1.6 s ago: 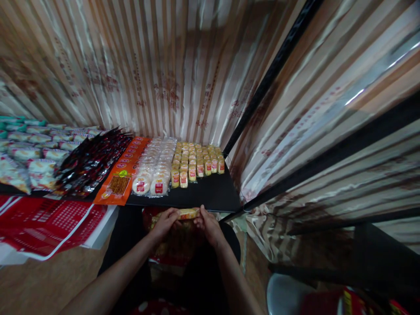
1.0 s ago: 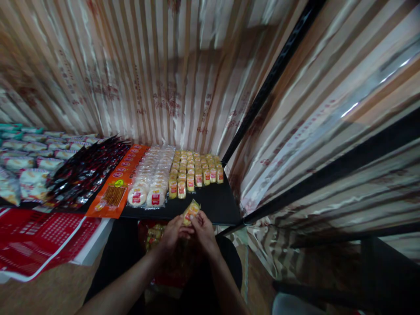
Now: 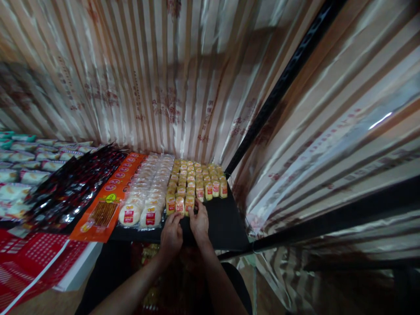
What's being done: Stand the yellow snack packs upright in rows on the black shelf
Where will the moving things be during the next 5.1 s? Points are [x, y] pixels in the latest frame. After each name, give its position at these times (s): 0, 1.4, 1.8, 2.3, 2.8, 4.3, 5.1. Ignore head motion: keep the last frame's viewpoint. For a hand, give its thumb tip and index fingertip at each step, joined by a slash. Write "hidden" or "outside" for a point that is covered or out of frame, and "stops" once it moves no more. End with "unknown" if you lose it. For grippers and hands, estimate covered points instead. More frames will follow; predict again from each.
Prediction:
left hand: [177, 226]/[184, 216] [182, 225]/[188, 215] [182, 226]/[189, 216] [180, 222]/[186, 215] [189, 219]/[195, 207] [185, 219]/[195, 207] [185, 220]/[194, 207]
right hand: [192, 207]/[194, 200] [193, 200]/[192, 193] [192, 198]/[194, 191] [193, 198]/[190, 192] [199, 196]/[193, 189] [205, 175]/[204, 170] [194, 173]/[191, 168]

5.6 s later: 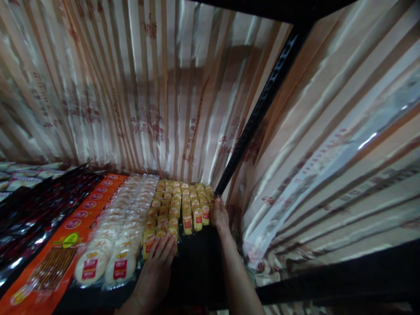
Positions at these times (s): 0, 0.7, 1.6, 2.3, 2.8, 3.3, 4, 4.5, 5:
yellow snack pack with red label: [213, 214] [215, 217] [202, 216] [200, 217] [202, 223] stops
yellow snack pack with red label: [206, 215] [206, 215] [206, 215] [206, 215] [206, 215] [206, 215] [186, 222] [189, 224] hidden
right hand: [218, 199]/[216, 197] [219, 198]/[216, 195] [205, 195]/[206, 189] [209, 198]/[206, 193] [213, 216]/[215, 209] [188, 233]/[189, 226] [185, 226]/[187, 221] [189, 224]/[187, 223] [184, 219]/[189, 208]

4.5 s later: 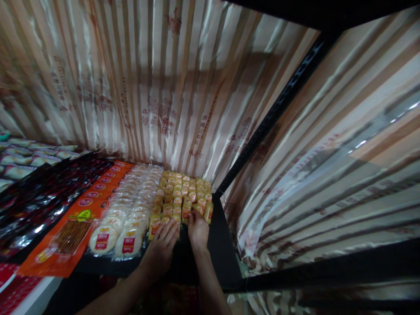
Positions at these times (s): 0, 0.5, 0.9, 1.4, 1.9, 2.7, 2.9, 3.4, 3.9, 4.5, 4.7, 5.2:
yellow snack pack with red label: [197, 211] hidden hidden hidden [199, 220] [199, 217] [200, 216] [199, 216] [192, 221] [188, 216] stops
right hand: [192, 214]/[190, 213] [188, 209]/[194, 200] [187, 207]/[191, 196] [187, 207]/[188, 203] [195, 226]/[202, 220] [194, 214]/[197, 213] [194, 213]/[196, 209] [195, 213]/[195, 207] [188, 222]/[188, 217] [186, 218]/[185, 214] [186, 217]/[187, 210] [194, 221]/[193, 213]

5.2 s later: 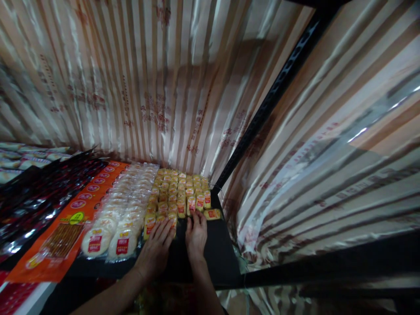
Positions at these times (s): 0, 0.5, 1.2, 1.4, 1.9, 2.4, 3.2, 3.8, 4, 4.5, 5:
yellow snack pack with red label: [212, 214] [214, 216] [209, 215] [207, 214] [189, 223] [183, 222] stops
left hand: [163, 245]/[176, 229] [162, 246]/[176, 230] [163, 247]/[176, 230] [164, 246]/[176, 230] [164, 246]/[176, 229] [164, 247]/[176, 230] [167, 246]/[172, 238] [158, 258]/[165, 240] [158, 256]/[165, 241] [151, 252]/[157, 231] [155, 243]/[153, 222]
right hand: [191, 219]/[190, 211] [203, 219]/[204, 212] [211, 217]/[220, 211] [209, 218]/[220, 210] [186, 226]/[190, 212] [186, 223]/[182, 221] [174, 240]/[174, 234] [175, 243]/[172, 233] [175, 242]/[174, 229] stops

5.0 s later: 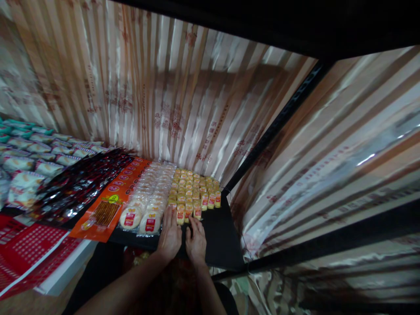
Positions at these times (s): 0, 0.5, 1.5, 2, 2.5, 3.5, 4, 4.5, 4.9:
left hand: [175, 227]/[175, 210] [175, 229]/[181, 214] [173, 232]/[181, 216] [174, 227]/[175, 212] [180, 205]/[186, 196] [175, 194]/[176, 192] [182, 192]/[186, 191] [187, 188]/[188, 185] [189, 183]/[190, 178]
right hand: [191, 229]/[189, 217] [191, 229]/[188, 216] [191, 230]/[187, 217] [180, 219]/[189, 206] [180, 219]/[185, 206] [176, 216]/[186, 205] stops

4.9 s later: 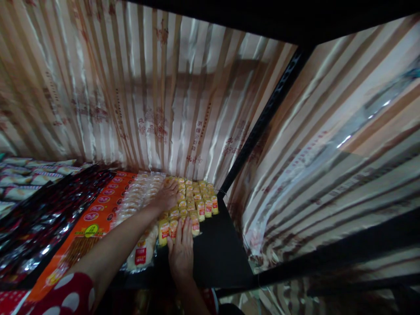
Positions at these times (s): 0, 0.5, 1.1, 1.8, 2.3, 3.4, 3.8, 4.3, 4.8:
left hand: [179, 193]/[180, 187] [178, 190]/[179, 186] [186, 195]/[186, 190] [189, 191]/[187, 184] [186, 188]/[187, 186] [193, 196]/[195, 191] [193, 195]/[193, 194] [196, 189]/[196, 186] unknown

